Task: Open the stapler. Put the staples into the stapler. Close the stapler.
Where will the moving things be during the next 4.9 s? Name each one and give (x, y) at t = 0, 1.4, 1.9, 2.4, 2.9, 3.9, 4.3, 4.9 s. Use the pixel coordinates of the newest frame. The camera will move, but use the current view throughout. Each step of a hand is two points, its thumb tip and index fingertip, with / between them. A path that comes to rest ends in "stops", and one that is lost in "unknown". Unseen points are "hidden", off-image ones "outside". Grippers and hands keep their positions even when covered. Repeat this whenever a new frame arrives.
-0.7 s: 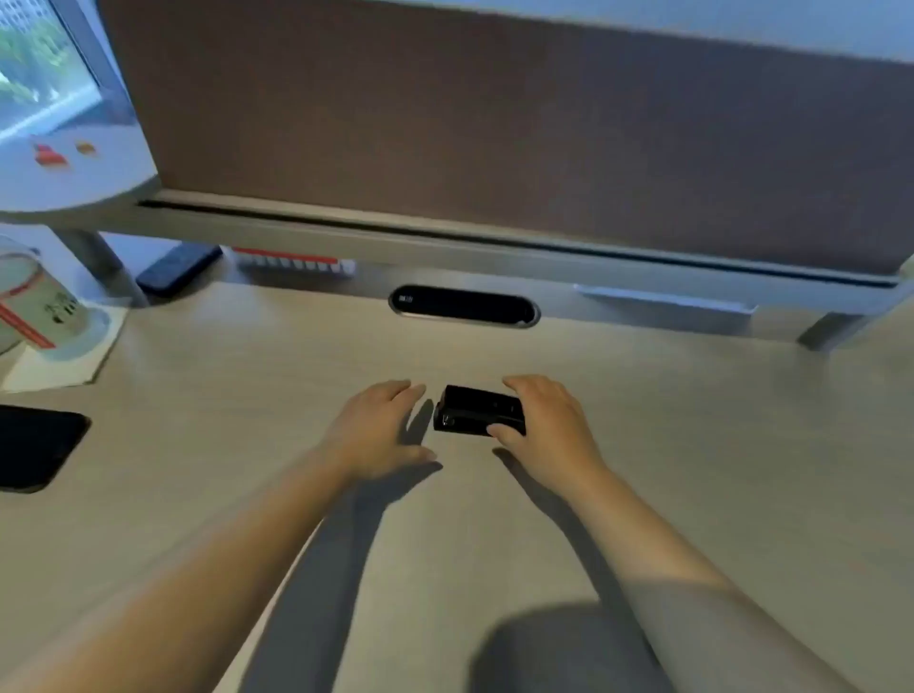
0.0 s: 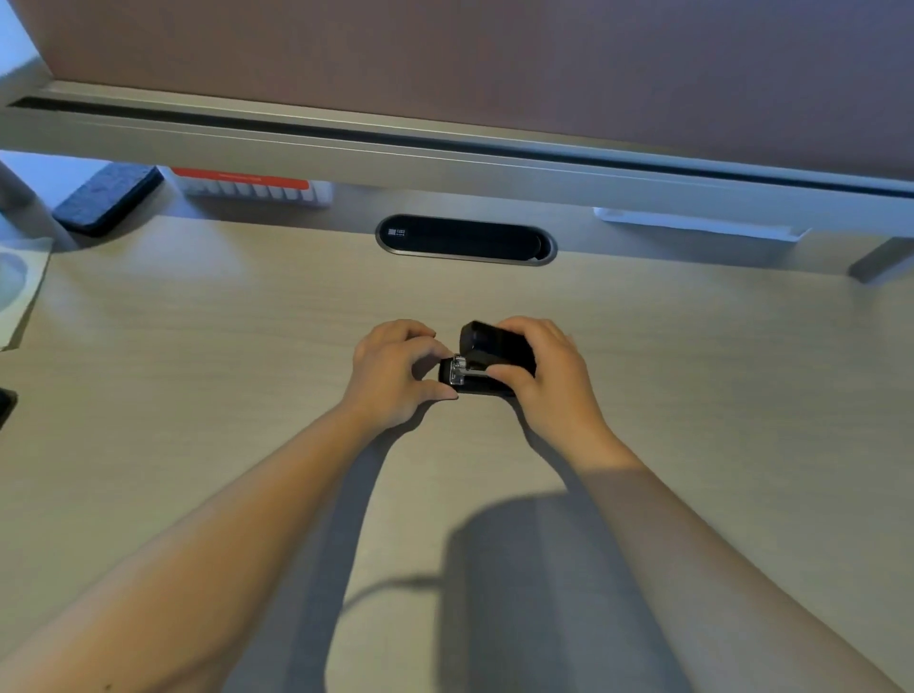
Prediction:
black stapler: (490, 366) (550, 454) (549, 537) outside outside outside (498, 692) (494, 673)
small silver strip of staples: hidden (700, 582) (635, 610) (527, 685) (502, 664) (481, 646) (444, 624) (444, 624)
left hand: (456, 387)/(449, 352) (481, 464)/(472, 425) (478, 547)/(465, 495) outside/(445, 642) outside/(452, 637) outside/(450, 640) (411, 667)/(407, 600) (410, 662)/(409, 601)
right hand: (491, 360)/(488, 329) (651, 580)/(696, 543) (634, 625)/(629, 604) outside outside/(504, 681) outside outside/(618, 646) (632, 686)/(714, 629)

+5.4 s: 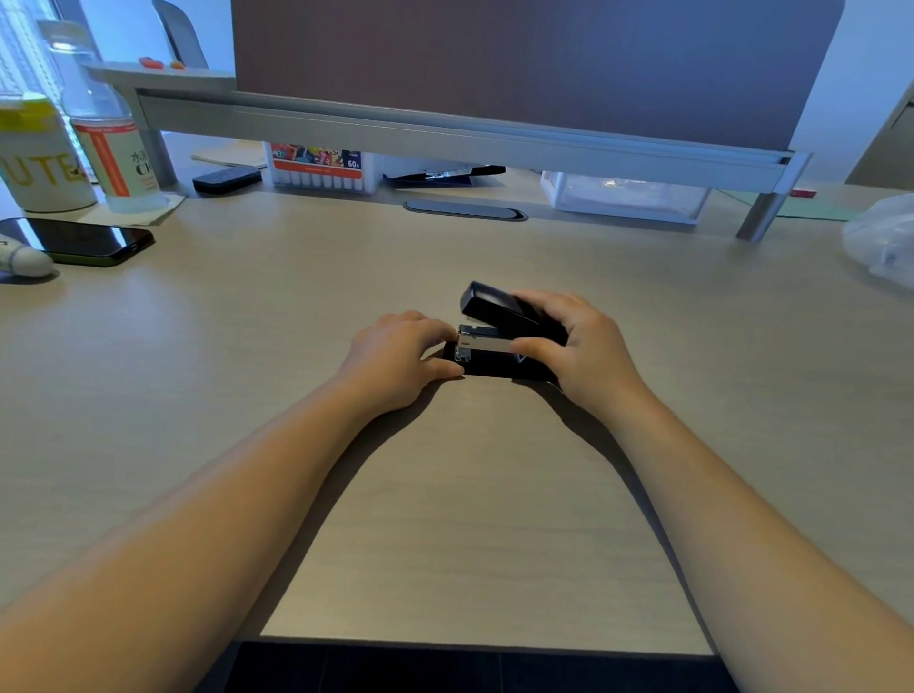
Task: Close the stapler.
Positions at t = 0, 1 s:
left hand: (462, 357)/(460, 326) (467, 357)/(476, 279)
right hand: (511, 333)/(506, 282) (542, 367)/(548, 314)

